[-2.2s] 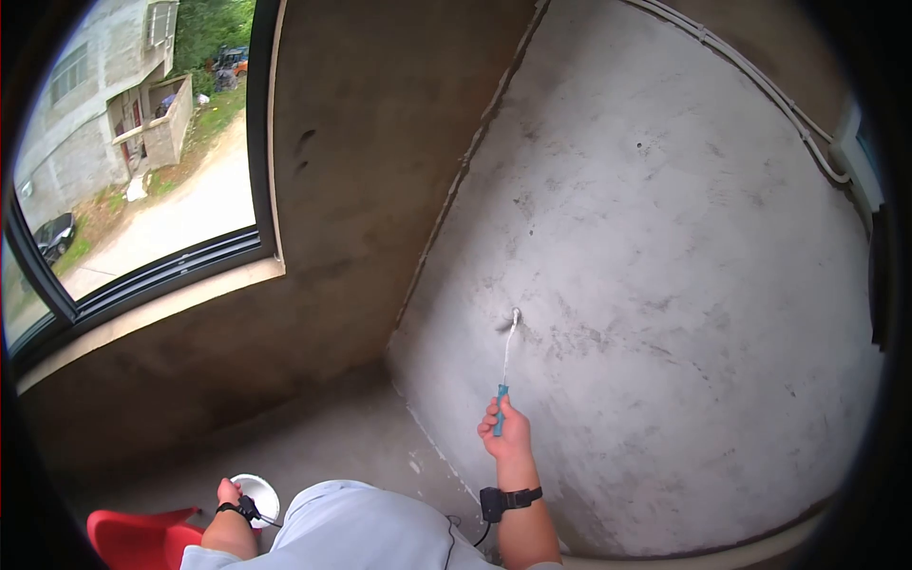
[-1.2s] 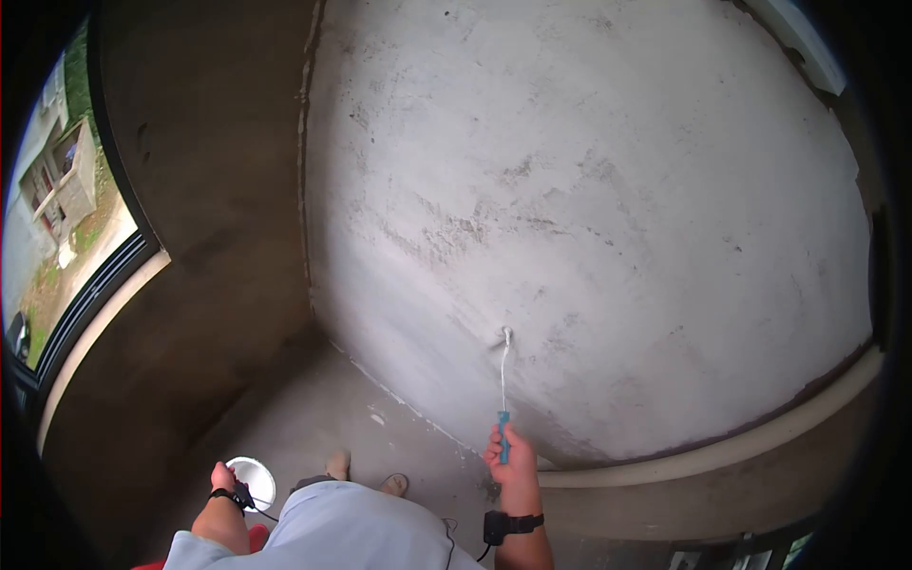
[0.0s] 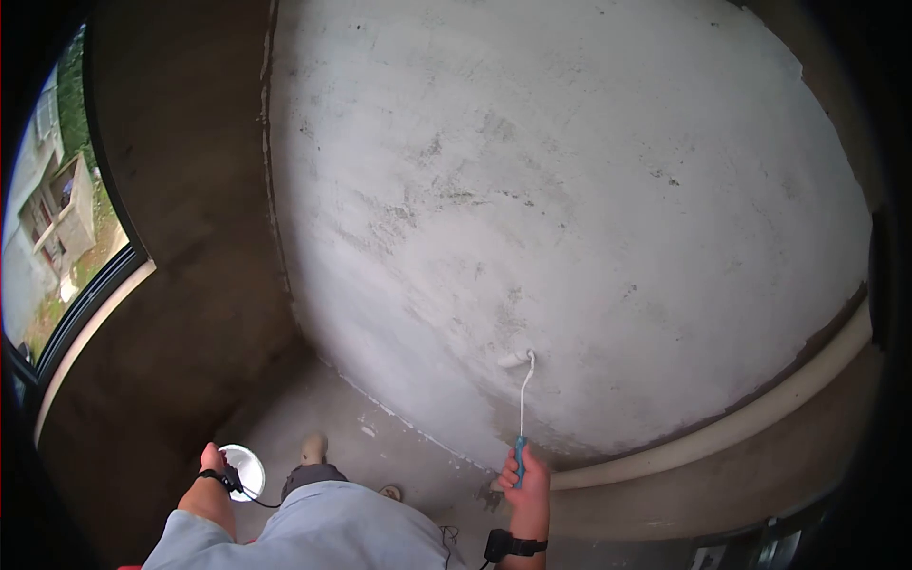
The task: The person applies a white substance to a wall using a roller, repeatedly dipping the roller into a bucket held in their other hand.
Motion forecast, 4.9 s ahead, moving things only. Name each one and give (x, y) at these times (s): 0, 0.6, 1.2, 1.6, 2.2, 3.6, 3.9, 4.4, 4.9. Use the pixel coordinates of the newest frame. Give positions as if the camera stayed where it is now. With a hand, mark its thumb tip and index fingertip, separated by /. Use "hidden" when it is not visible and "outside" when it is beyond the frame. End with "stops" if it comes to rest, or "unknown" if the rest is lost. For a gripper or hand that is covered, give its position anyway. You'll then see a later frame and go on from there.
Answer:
small paint roller with blue handle: (522, 409) (423, 326) (362, 292) (394, 319) (484, 387) (403, 343) (402, 344) (461, 390) (493, 412)
small white paint bucket: (239, 473) (218, 473) (209, 464) (210, 455) (232, 446) (210, 463) (211, 458) (222, 437) (237, 431)
left hand: (216, 444)/(223, 450) (197, 453)/(203, 457) (186, 446)/(193, 450) (188, 434)/(196, 440) (213, 422)/(217, 426) (186, 440)/(194, 446) (189, 437)/(195, 441) (202, 414)/(208, 419) (218, 408)/(223, 413)
right hand: (531, 446)/(515, 454) (437, 364)/(426, 375) (379, 323)/(366, 329) (405, 356)/(394, 359) (489, 428)/(476, 429) (405, 374)/(403, 383) (405, 374)/(403, 384) (457, 421)/(453, 429) (489, 443)/(482, 450)

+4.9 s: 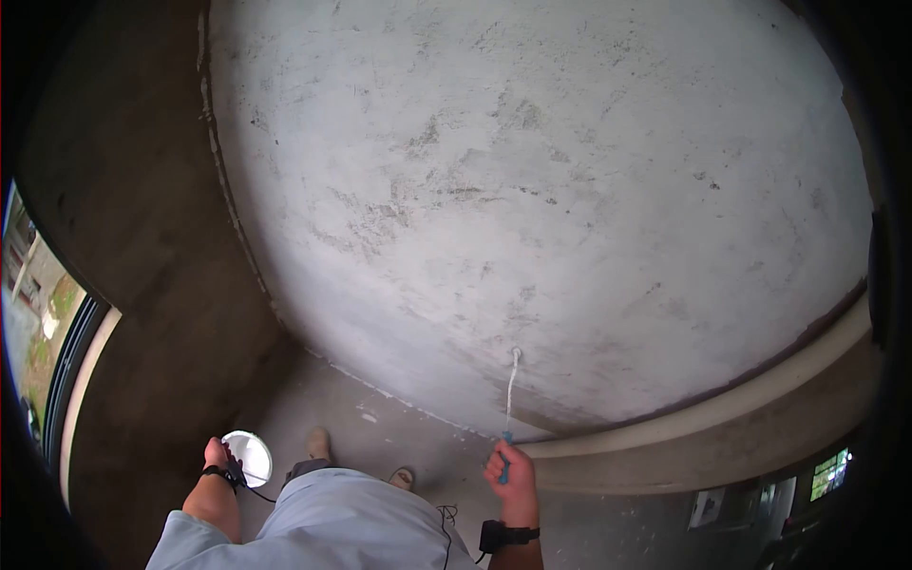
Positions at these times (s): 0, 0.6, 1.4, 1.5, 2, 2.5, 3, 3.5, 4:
small paint roller with blue handle: (509, 410) (457, 384) (413, 363) (423, 368) (503, 414) (540, 431) (490, 410) (428, 375) (473, 405)
small white paint bucket: (245, 459) (239, 475) (230, 483) (231, 479) (245, 458) (251, 461) (238, 484) (226, 493) (229, 476)
left hand: (222, 440)/(227, 445) (213, 456)/(220, 459) (205, 464)/(212, 468) (207, 460)/(213, 465) (221, 439)/(226, 444) (223, 438)/(228, 448) (204, 459)/(216, 467) (193, 472)/(202, 478) (199, 452)/(207, 460)
right hand: (508, 442)/(502, 450) (465, 417)/(464, 426) (425, 394)/(423, 402) (435, 399)/(432, 407) (504, 444)/(498, 450) (532, 456)/(527, 463) (492, 440)/(491, 448) (440, 403)/(437, 410) (480, 432)/(476, 438)

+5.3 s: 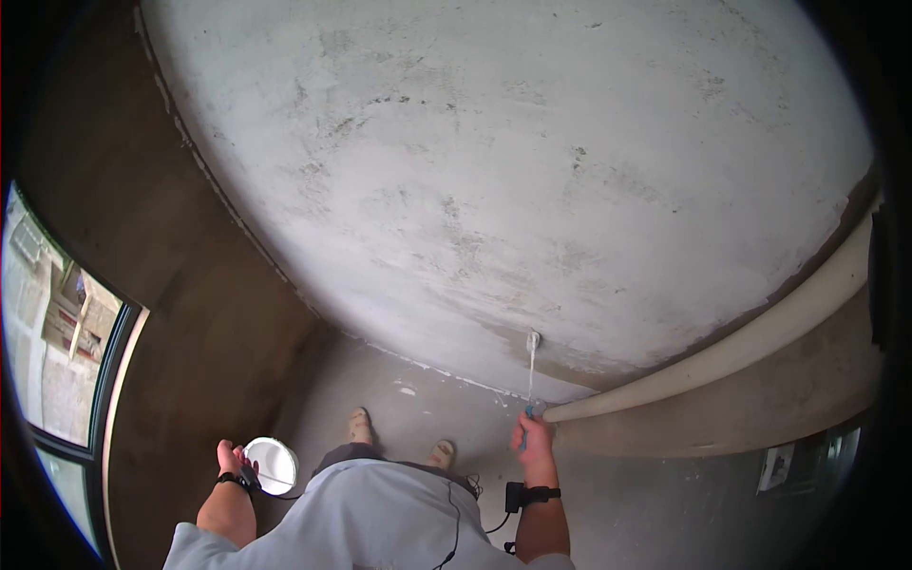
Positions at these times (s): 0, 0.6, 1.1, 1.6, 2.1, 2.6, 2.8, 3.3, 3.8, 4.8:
small paint roller with blue handle: (530, 388) (462, 361) (410, 335) (488, 367) (558, 391) (613, 406) (604, 403) (513, 386) (460, 358) (585, 413)
small white paint bucket: (269, 466) (248, 487) (238, 472) (250, 457) (269, 451) (283, 467) (282, 468) (272, 460) (267, 484) (282, 461)
left hand: (233, 442)/(238, 455) (214, 467)/(224, 472) (204, 456)/(213, 460) (217, 434)/(226, 443) (236, 429)/(242, 439) (240, 437)/(246, 445) (243, 442)/(251, 452) (235, 441)/(243, 451) (234, 466)/(242, 471) (251, 440)/(258, 447)
right hand: (524, 413)/(525, 420) (460, 390)/(465, 399) (418, 360)/(420, 370) (493, 397)/(490, 405) (553, 421)/(546, 429) (609, 414)/(600, 422) (587, 410)/(582, 418) (499, 411)/(500, 419) (459, 388)/(465, 397) (567, 429)/(568, 437)

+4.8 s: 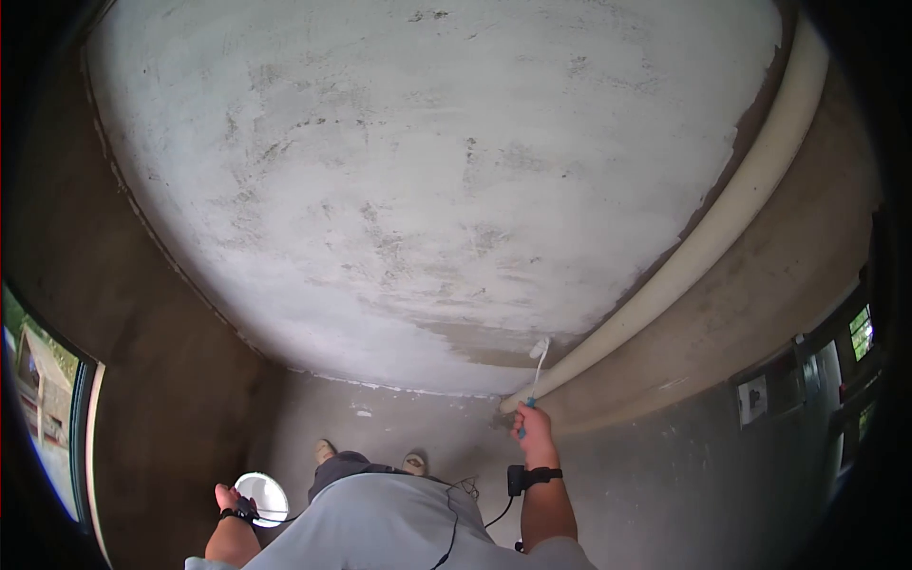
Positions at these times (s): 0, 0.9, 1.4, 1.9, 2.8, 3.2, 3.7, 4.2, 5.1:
small paint roller with blue handle: (534, 383) (533, 377) (449, 371) (396, 361) (377, 351) (422, 357) (484, 349) (494, 344) (466, 367)
left hand: (226, 484)/(235, 490) (213, 497)/(221, 506) (222, 498)/(225, 498) (230, 496)/(237, 493) (231, 494)/(237, 496) (242, 501)/(247, 504) (245, 496)/(250, 499) (244, 485)/(248, 489) (234, 493)/(237, 496)
right hand: (521, 403)/(524, 410) (511, 398)/(513, 396) (446, 402)/(448, 400) (394, 389)/(398, 394) (382, 378)/(386, 382) (428, 385)/(431, 387) (489, 389)/(493, 390) (494, 381)/(502, 371) (471, 379)/(479, 373)

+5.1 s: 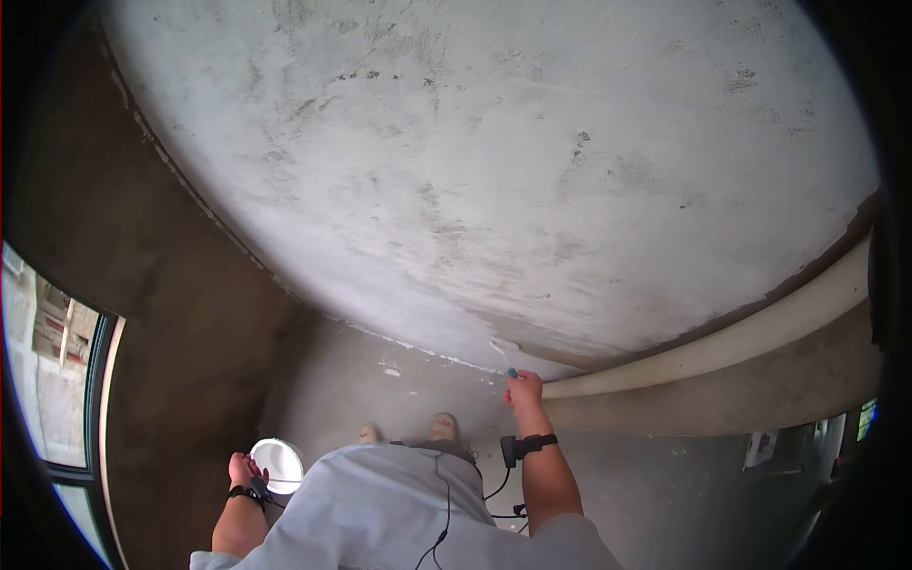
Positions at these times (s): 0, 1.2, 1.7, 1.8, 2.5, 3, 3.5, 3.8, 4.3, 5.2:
small paint roller with blue handle: (509, 363) (522, 370) (539, 372) (544, 375) (530, 373) (518, 372) (518, 371) (519, 371) (524, 372) (570, 381)
small white paint bucket: (276, 466) (273, 470) (277, 445) (278, 443) (274, 454) (272, 490) (281, 509) (279, 504) (271, 473) (280, 437)
left hand: (245, 455)/(248, 459) (248, 457)/(251, 461) (258, 427)/(263, 432) (258, 425)/(264, 430) (251, 440)/(257, 443) (245, 481)/(251, 482) (250, 501)/(257, 501) (250, 493)/(257, 494) (247, 457)/(256, 460) (259, 418)/(264, 422)
right hand: (511, 379)/(520, 372) (526, 388)/(528, 387) (548, 405)/(546, 403) (552, 408)/(549, 404) (539, 387)/(538, 387) (528, 378)/(527, 378) (523, 373)/(521, 374) (526, 374)/(524, 373) (531, 382)/(531, 380) (568, 408)/(564, 403)

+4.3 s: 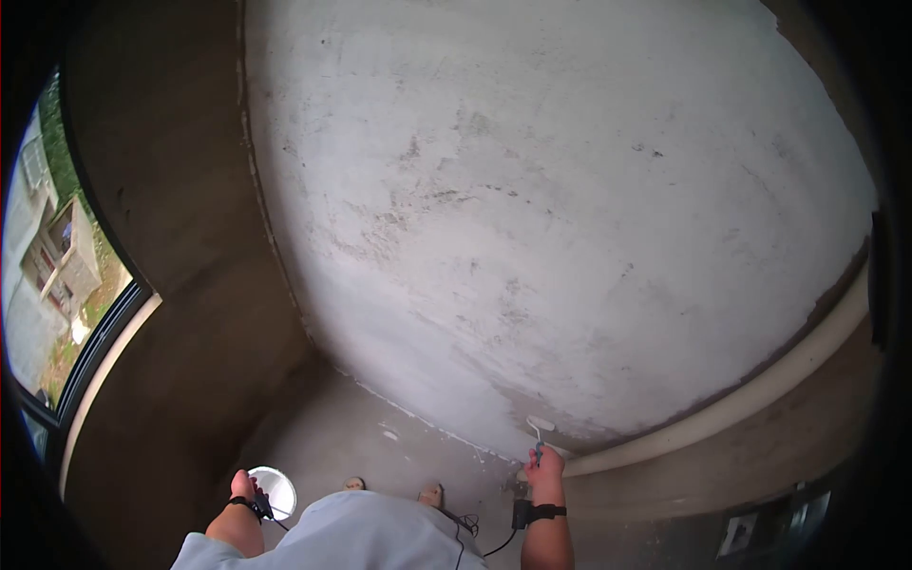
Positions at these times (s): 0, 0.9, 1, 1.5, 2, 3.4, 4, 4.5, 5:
small paint roller with blue handle: (539, 439) (579, 446) (576, 447) (566, 449) (561, 451) (602, 460) (595, 455) (570, 460) (571, 463)
small white paint bucket: (269, 494) (291, 463) (292, 465) (293, 490) (311, 525) (312, 480) (319, 477) (317, 505) (314, 516)
left hand: (248, 473)/(256, 478) (275, 440)/(278, 445) (275, 442)/(278, 448) (270, 467)/(273, 475) (278, 502)/(284, 515) (294, 453)/(295, 461) (296, 455)/(299, 463) (289, 481)/(294, 488) (286, 491)/(292, 500)
right hand: (544, 447)/(543, 447) (576, 468)/(571, 465) (573, 464)/(569, 462) (567, 455)/(566, 455) (564, 454)/(564, 453) (597, 484)/(593, 479) (595, 469)/(588, 470) (575, 464)/(573, 464) (577, 470)/(575, 470)

